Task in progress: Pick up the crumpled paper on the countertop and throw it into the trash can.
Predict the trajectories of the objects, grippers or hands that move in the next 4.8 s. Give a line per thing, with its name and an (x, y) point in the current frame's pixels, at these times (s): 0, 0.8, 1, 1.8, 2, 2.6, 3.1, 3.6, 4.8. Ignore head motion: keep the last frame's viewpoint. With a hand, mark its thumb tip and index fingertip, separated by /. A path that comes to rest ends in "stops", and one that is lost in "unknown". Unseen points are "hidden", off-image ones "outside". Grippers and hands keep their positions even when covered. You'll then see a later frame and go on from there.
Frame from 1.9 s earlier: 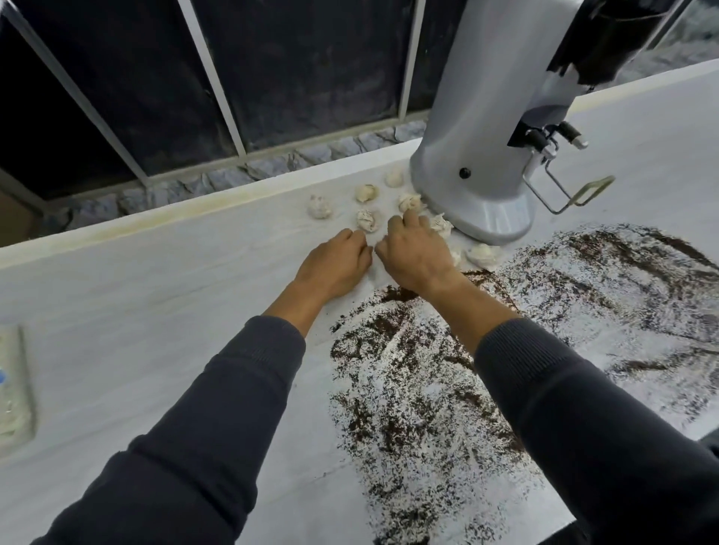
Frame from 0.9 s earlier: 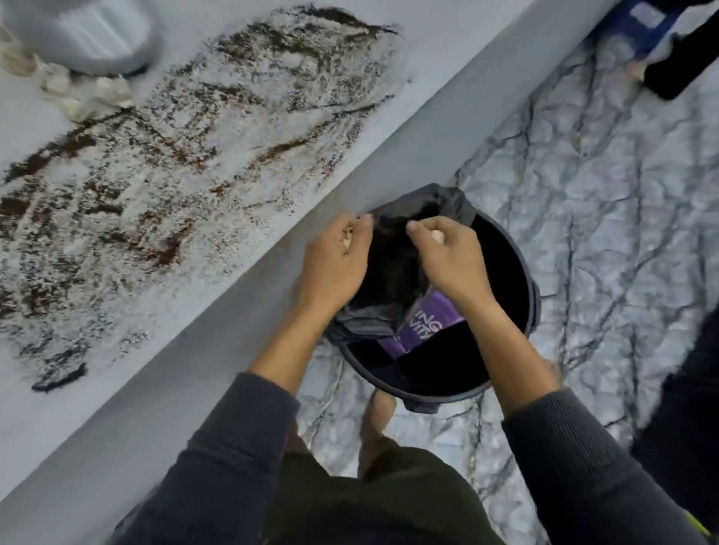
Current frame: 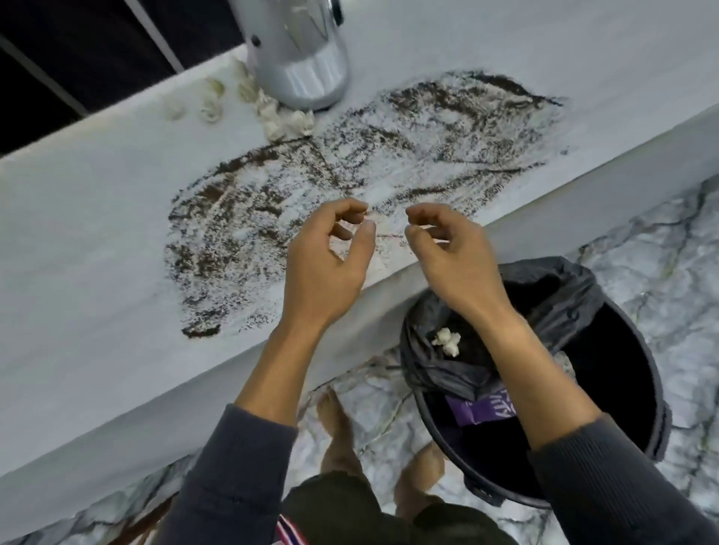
crumpled paper ball: (248, 91) (248, 91) (248, 91) (248, 91) (248, 91) (248, 91) (248, 91) (248, 91) (248, 54)
left hand: (367, 220)/(364, 205) (166, 100)/(151, 71) (184, 110)/(179, 95) (306, 136)/(316, 184) (408, 226)/(406, 273) (430, 297)/(438, 294) (251, 149)/(251, 138) (165, 77)/(159, 62) (189, 23)/(203, 61)
right hand: (412, 223)/(409, 209) (178, 107)/(188, 78) (194, 115)/(204, 94) (355, 150)/(347, 183) (474, 241)/(466, 273) (507, 288)/(491, 300) (285, 147)/(290, 130) (194, 84)/(205, 61) (216, 25)/(223, 62)

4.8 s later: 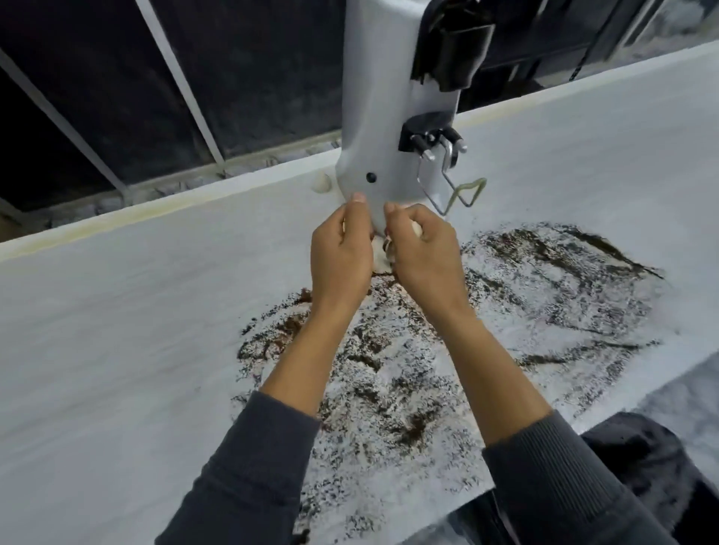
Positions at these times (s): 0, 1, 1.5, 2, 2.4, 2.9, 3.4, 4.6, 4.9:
crumpled paper ball: (381, 257) (381, 257) (381, 257) (381, 257) (402, 243) (498, 386) outside hidden hidden
crumpled paper ball: (356, 231) (356, 231) (356, 231) (356, 231) (356, 231) (356, 231) (356, 231) (356, 231) (376, 245)
left hand: (360, 195)/(374, 240) (603, 535)/(577, 501) (476, 381)/(454, 348) (387, 258)/(382, 240) (375, 237)/(385, 236) (569, 339)/(551, 385) (612, 527)/(591, 510) (340, 237)/(332, 208) (333, 199)/(332, 166)
right hand: (392, 202)/(386, 235) (637, 524)/(613, 509) (514, 392)/(498, 353) (398, 252)/(407, 235) (400, 239)/(408, 235) (583, 356)/(586, 395) (643, 529)/(606, 513) (359, 256)/(361, 227) (345, 235)/(347, 216)

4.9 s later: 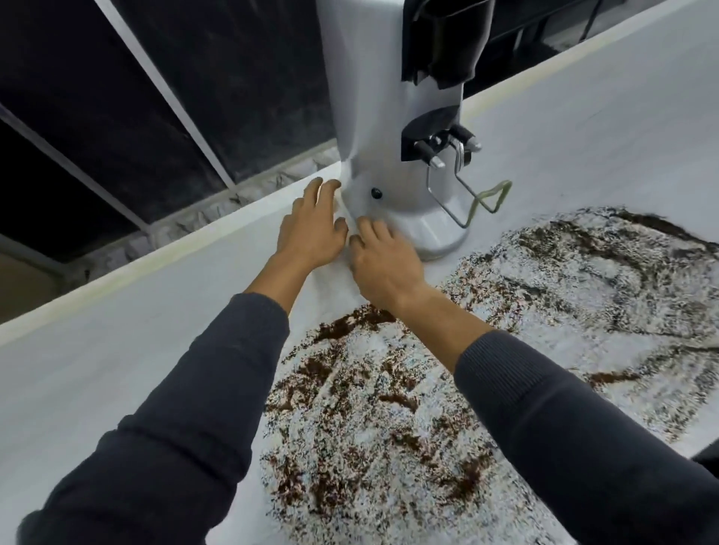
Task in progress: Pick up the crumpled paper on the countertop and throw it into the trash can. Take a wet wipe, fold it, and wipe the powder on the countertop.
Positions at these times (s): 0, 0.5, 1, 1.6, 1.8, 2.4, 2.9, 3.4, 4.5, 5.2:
crumpled paper ball: (336, 202) hidden hidden outside hidden hidden hidden hidden hidden hidden
crumpled paper ball: (395, 268) (450, 306) (545, 371) outside hidden hidden hidden hidden hidden hidden
left hand: (341, 221)/(335, 186) (333, 206)/(328, 230) (526, 328)/(543, 384) outside outside outside outside outside outside outside/(85, 539)
right hand: (359, 260)/(359, 238) (349, 230)/(359, 240) (566, 330)/(566, 379) outside outside outside outside outside (66, 523)/outside outside/(109, 544)

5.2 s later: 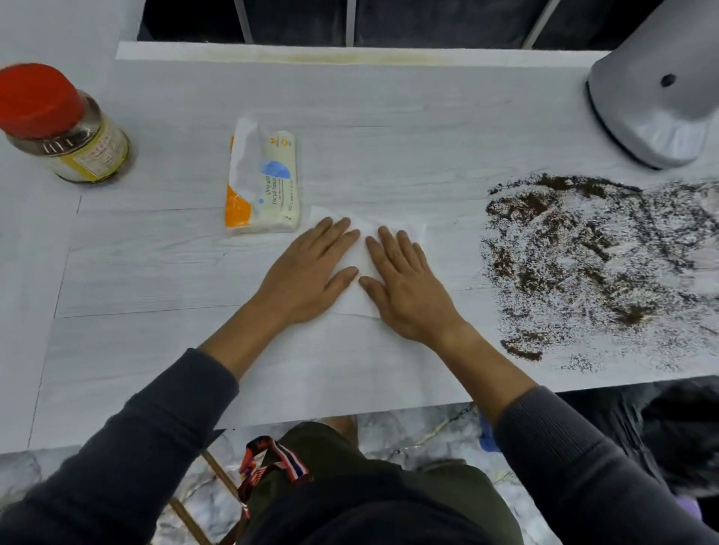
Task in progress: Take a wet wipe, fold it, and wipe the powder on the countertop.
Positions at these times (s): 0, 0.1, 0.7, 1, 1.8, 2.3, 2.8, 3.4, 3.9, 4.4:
white wet wipe: (362, 264) (361, 266) (373, 224) (355, 241) (252, 250) (349, 296) (339, 296) (526, 316) (648, 287) (599, 235)
left hand: (353, 268)/(352, 228) (346, 267)/(346, 229) (349, 214)/(351, 209) (369, 267)/(348, 254) (226, 279)/(226, 263) (342, 350)/(340, 330) (341, 338)/(334, 323) (551, 378)/(554, 362) (656, 344)/(668, 338) (607, 257)/(603, 250)
right hand: (367, 278)/(374, 238) (377, 275)/(377, 240) (425, 184)/(401, 191) (386, 230)/(384, 223) (294, 223)/(277, 229) (377, 254)/(355, 267) (371, 256)/(353, 267) (542, 280)/(524, 296) (666, 260)/(647, 267) (641, 199)/(620, 216)

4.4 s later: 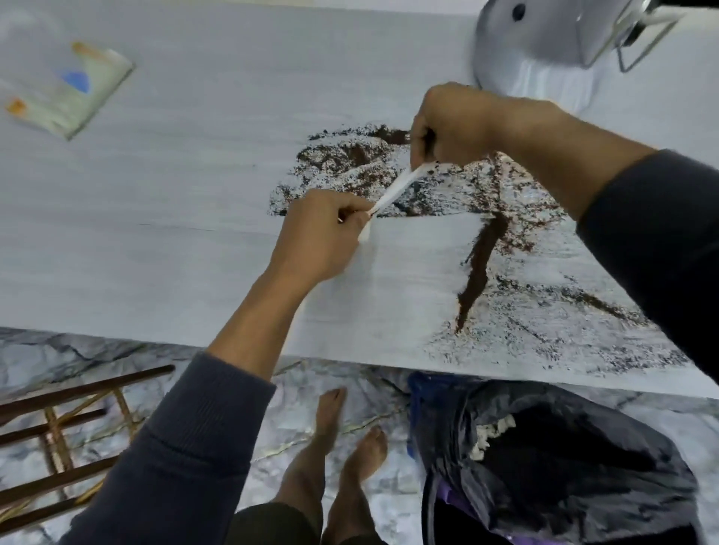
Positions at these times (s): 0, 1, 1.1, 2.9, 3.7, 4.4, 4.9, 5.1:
white wet wipe: (395, 191) (368, 172) (413, 179) (457, 153) (310, 51) (331, 115) (318, 163) (432, 176)
left hand: (367, 208)/(374, 202) (343, 218)/(359, 217) (386, 224)/(401, 224) (417, 178)/(427, 175) (270, 54)/(283, 43) (291, 134)/(305, 121) (286, 195)/(292, 182) (412, 222)/(417, 213)
right hand: (443, 150)/(416, 169) (392, 144)/(375, 149) (437, 152)/(419, 156) (498, 139)/(478, 143) (354, 39)/(326, 37) (367, 96)/(352, 104) (343, 137)/(343, 142) (464, 147)/(447, 157)

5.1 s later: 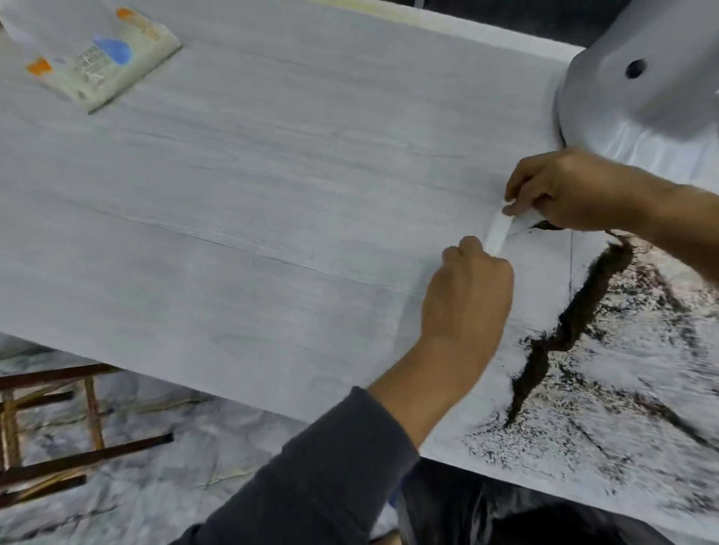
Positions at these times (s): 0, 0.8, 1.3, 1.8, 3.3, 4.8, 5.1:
white wet wipe: (498, 231) (403, 308) (312, 320) (469, 376) (585, 263) (518, 243) (437, 135)
left hand: (469, 282)/(476, 272) (374, 372)/(381, 339) (268, 359)/(272, 330) (450, 457)/(457, 412) (550, 292)/(574, 267) (466, 261)/(478, 257) (400, 135)/(411, 128)
right hand: (538, 204)/(515, 211) (427, 271)/(428, 273) (375, 283)/(351, 294) (480, 336)/(477, 335) (642, 238)/(600, 241) (599, 213)/(560, 226) (500, 109)/(464, 123)

